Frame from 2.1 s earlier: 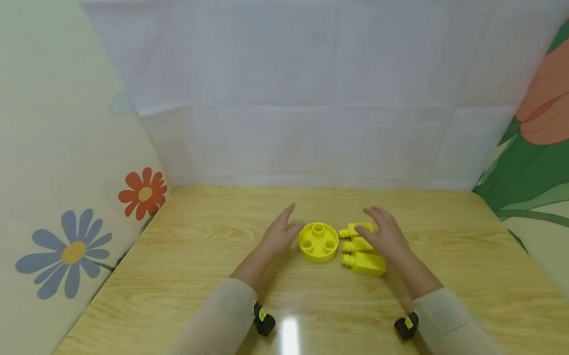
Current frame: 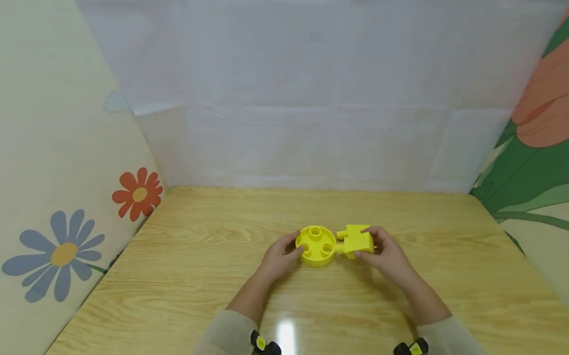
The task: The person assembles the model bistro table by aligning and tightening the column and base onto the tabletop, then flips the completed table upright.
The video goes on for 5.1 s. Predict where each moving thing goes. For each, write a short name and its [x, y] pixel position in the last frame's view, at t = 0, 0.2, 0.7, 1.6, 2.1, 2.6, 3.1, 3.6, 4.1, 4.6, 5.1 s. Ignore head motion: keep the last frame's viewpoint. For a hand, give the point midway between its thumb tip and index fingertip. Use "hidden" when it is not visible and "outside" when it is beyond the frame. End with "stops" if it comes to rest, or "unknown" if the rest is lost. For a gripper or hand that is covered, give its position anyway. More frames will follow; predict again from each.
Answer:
yellow square leg with threaded tip: [356, 244] [350, 239] [337, 232] [324, 236] [325, 236] [327, 235] [328, 237] [332, 237] [332, 239] stops
right hand: [339, 241] [333, 234] [314, 225] [300, 229] [304, 225] [305, 226] [313, 225] [312, 226] [316, 228] [320, 231] [314, 235]

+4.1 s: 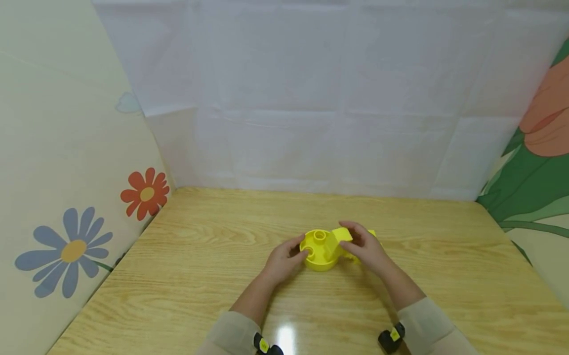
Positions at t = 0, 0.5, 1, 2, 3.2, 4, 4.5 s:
right hand: [321, 231] [325, 234] [319, 239] [315, 241] [308, 233] [307, 230] [316, 230]

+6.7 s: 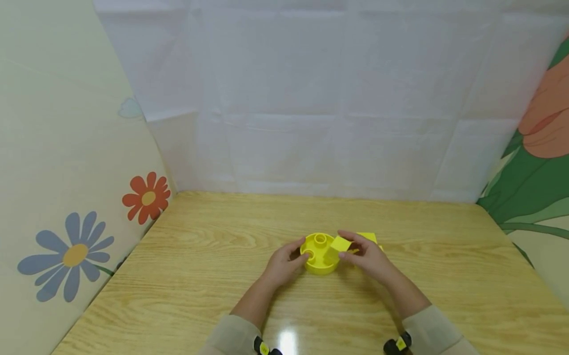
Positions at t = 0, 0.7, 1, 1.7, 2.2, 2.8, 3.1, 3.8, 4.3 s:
yellow square leg with threaded tip: [337, 249] [336, 249] [336, 250] [335, 251] [327, 253] [327, 253] [329, 253] [313, 255] [313, 252]
right hand: [320, 240] [320, 242] [320, 242] [318, 244] [312, 248] [360, 237] [359, 247] [354, 256] [353, 254]

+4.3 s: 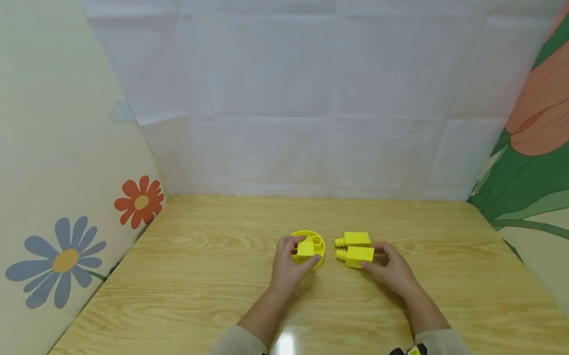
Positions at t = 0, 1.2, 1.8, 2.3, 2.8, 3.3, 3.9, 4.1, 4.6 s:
yellow square leg with threaded tip: [306, 252] [295, 250] stops
yellow square leg with threaded tip: [357, 256] [327, 240] [315, 245] [313, 247] [314, 246] [316, 244] [317, 243] [317, 244] [320, 248]
left hand: [295, 245] [277, 242] stops
right hand: [346, 253] [308, 233] [298, 238] [297, 240] [297, 237] [306, 235] [308, 236] [307, 236] [312, 241]

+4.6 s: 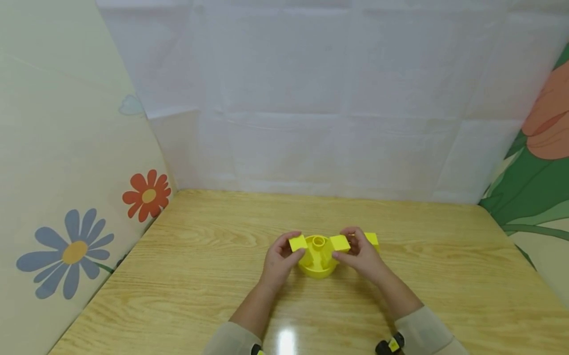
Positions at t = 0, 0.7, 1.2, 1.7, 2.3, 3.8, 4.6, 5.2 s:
right hand: [319, 241] [317, 245] [312, 247] [317, 247] [305, 245] [303, 237] [310, 236] [314, 238]

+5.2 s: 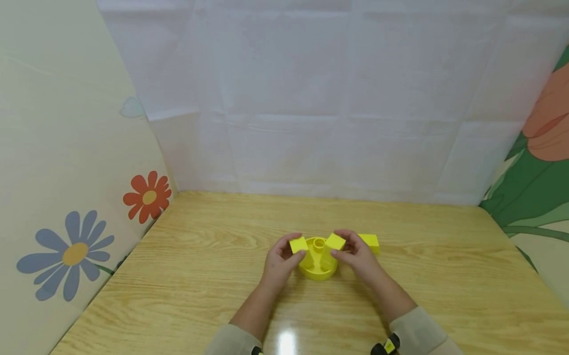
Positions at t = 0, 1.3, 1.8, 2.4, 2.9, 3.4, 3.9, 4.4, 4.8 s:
yellow square leg with threaded tip: [301, 251] [301, 251] [302, 251] [301, 251] [302, 251] [302, 251] [299, 246] [298, 241] [297, 240]
yellow square leg with threaded tip: [332, 249] [334, 254] [334, 256] [333, 256] [333, 256] [333, 257] [327, 257] [322, 257] [321, 257]
left hand: [285, 241] [285, 241] [285, 242] [285, 242] [285, 241] [284, 240] [276, 232] [274, 227] [268, 232]
right hand: [314, 239] [320, 248] [316, 247] [314, 245] [312, 247] [313, 248] [306, 249] [300, 247] [325, 237]

